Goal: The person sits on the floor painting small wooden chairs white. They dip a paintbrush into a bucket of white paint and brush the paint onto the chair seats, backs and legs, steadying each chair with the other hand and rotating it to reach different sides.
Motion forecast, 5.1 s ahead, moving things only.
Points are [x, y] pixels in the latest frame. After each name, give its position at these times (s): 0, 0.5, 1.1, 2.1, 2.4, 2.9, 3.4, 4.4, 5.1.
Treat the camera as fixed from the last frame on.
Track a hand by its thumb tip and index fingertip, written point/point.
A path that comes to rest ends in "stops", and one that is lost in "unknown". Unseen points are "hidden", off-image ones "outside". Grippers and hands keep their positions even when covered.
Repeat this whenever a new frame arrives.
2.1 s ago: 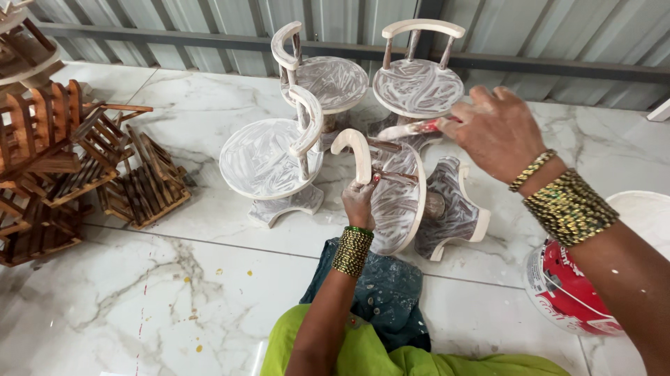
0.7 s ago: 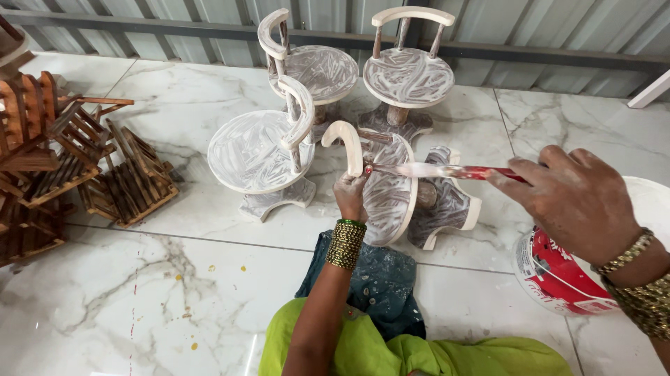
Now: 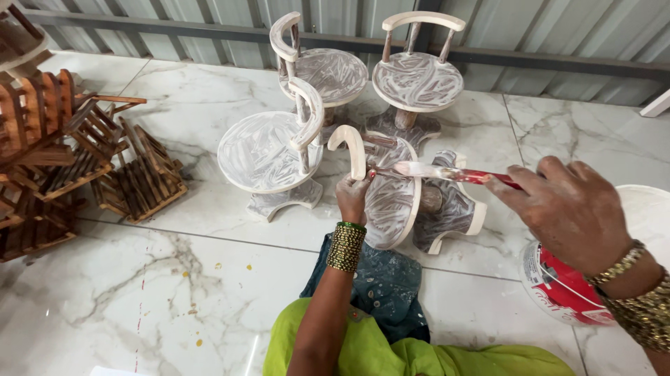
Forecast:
small wooden chair with round seat: [399, 192] [402, 191] [405, 190] [395, 191] [394, 193] [408, 182] [426, 173] [404, 184] [403, 179]
red-handled paintbrush: [466, 175] [461, 180] [465, 200] [522, 182] [497, 178] [543, 215] [523, 247] [507, 232] [508, 193]
left hand: [373, 176]/[370, 169] [376, 180]/[373, 173] [382, 180]/[380, 170] [368, 175]/[368, 172] [367, 175]/[367, 172] [386, 155]/[385, 156] [449, 137]/[446, 140] [401, 170]/[403, 167] [395, 161]/[393, 160]
right hand: [520, 197]/[495, 181] [513, 199]/[486, 184] [519, 234]/[484, 209] [571, 215]/[552, 189] [523, 199]/[510, 182] [594, 251]/[577, 233] [561, 288]/[556, 267] [537, 266]/[535, 248] [522, 227]/[522, 210]

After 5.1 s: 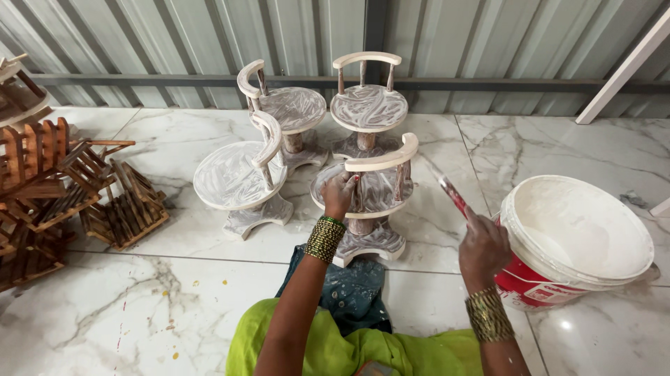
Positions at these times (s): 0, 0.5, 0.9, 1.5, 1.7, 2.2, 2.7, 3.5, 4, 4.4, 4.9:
small wooden chair with round seat: [366, 193] [366, 194] [365, 194] [366, 193] [367, 192] [367, 179] [368, 171] [373, 173] [365, 174] [363, 185] [351, 198]
red-handled paintbrush: [454, 195] [448, 185] [455, 199] [452, 201] [453, 219] [429, 242] [398, 241] [393, 238] [413, 247] [426, 254] [442, 242]
left hand: [357, 177]/[356, 177] [357, 178]/[355, 181] [356, 178]/[354, 180] [356, 177]/[353, 177] [358, 173]/[354, 172] [360, 144]/[354, 146] [361, 136]/[356, 135] [365, 139]/[363, 141] [349, 141]/[344, 141] [336, 158]/[333, 156] [318, 193]/[316, 184]
right hand: [471, 225]/[468, 209] [466, 215]/[461, 199] [473, 224]/[467, 206] [470, 223]/[465, 209] [473, 242]/[467, 228] [450, 263]/[447, 248] [418, 256]/[411, 240] [404, 255]/[403, 245] [425, 269]/[426, 258] [441, 276]/[440, 265] [455, 273]/[455, 259]

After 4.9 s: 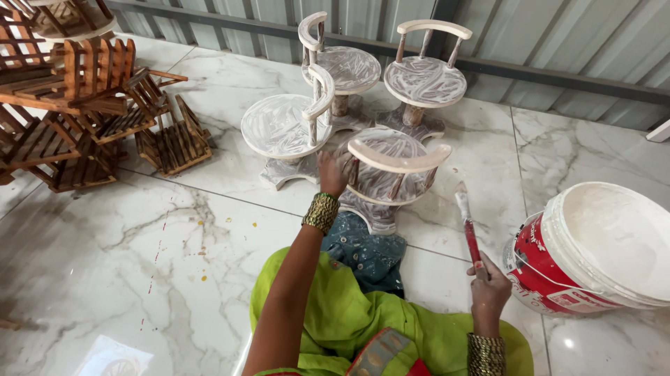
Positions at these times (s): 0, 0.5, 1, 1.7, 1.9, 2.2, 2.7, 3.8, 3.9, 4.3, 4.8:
red-handled paintbrush: [469, 232] [460, 240] [476, 230] [484, 196] [460, 209] [416, 206] [437, 206] [436, 180] [449, 183] [412, 158] [488, 191]
left hand: [355, 159]/[354, 150] [344, 170]/[338, 155] [331, 189]/[329, 183] stops
right hand: [475, 263]/[479, 250] [466, 264]/[470, 253] [478, 269]/[485, 254] [503, 230]/[504, 215] [479, 238]/[477, 223] [444, 236]/[438, 220] [457, 237]/[452, 219] [469, 195]/[454, 183] [492, 199]/[477, 187] [453, 178]/[446, 163] [538, 201]/[533, 195]

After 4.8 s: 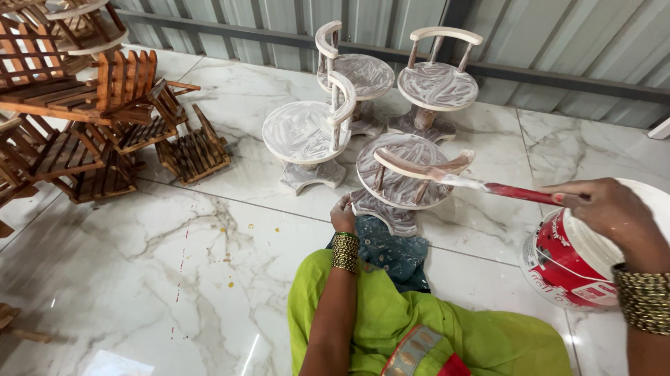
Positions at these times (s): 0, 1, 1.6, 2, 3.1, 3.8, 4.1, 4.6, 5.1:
red-handled paintbrush: [508, 190] [650, 205] [635, 258] [625, 256] outside [655, 261] [658, 228] [490, 183] [462, 180]
left hand: [350, 196]/[349, 186] [345, 194]/[344, 183] [333, 200]/[330, 187] [333, 202]/[330, 188] [339, 199]/[336, 185] [344, 198]/[341, 184] stops
right hand: [559, 199]/[553, 193] [652, 208]/[659, 210] [656, 243]/[658, 256] [590, 245]/[586, 254] [619, 279]/[615, 281] [607, 267]/[603, 270] [639, 256]/[631, 255] [528, 190]/[517, 187] [492, 180]/[485, 178]

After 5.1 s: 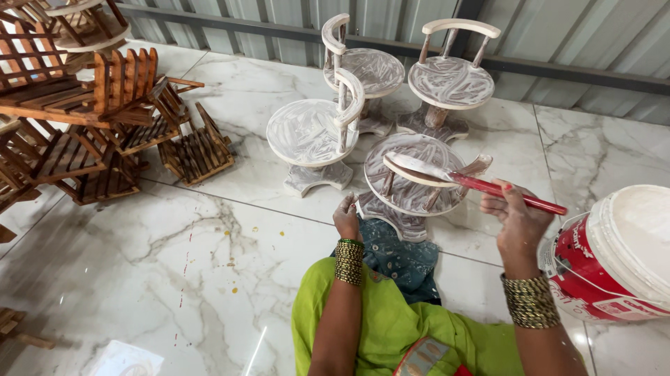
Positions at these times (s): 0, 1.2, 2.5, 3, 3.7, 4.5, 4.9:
red-handled paintbrush: [476, 184] [555, 175] [459, 181] [482, 204] [521, 202] [544, 205] [505, 250]
right hand: [508, 185]/[500, 182] [570, 179]/[569, 177] [465, 190]/[465, 172] [499, 219]/[496, 201] [540, 222]/[538, 204] [558, 220]/[565, 207] [515, 266]/[524, 256]

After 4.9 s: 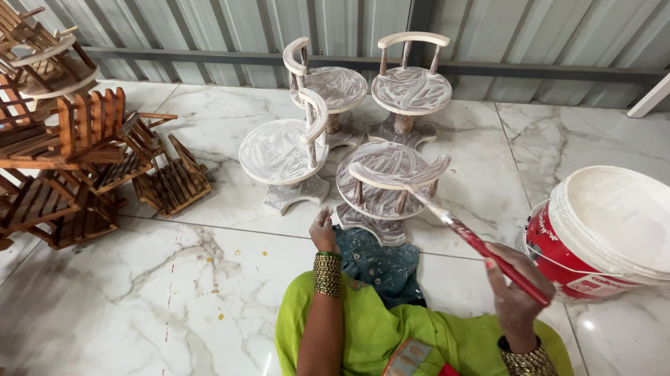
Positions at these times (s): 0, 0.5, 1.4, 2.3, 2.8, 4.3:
red-handled paintbrush: [476, 242] [484, 222] [462, 250] [423, 269] [397, 248] [460, 256]
left hand: [330, 212]/[326, 199] [330, 214]/[326, 202] [334, 214]/[330, 201] [334, 215]/[331, 202] [337, 215]/[333, 202] [369, 223]/[344, 206]
right hand: [487, 256]/[494, 246] [488, 241]/[494, 229] [472, 271]/[477, 258] [430, 287]/[429, 272] [407, 267]/[403, 252] [474, 272]/[480, 261]

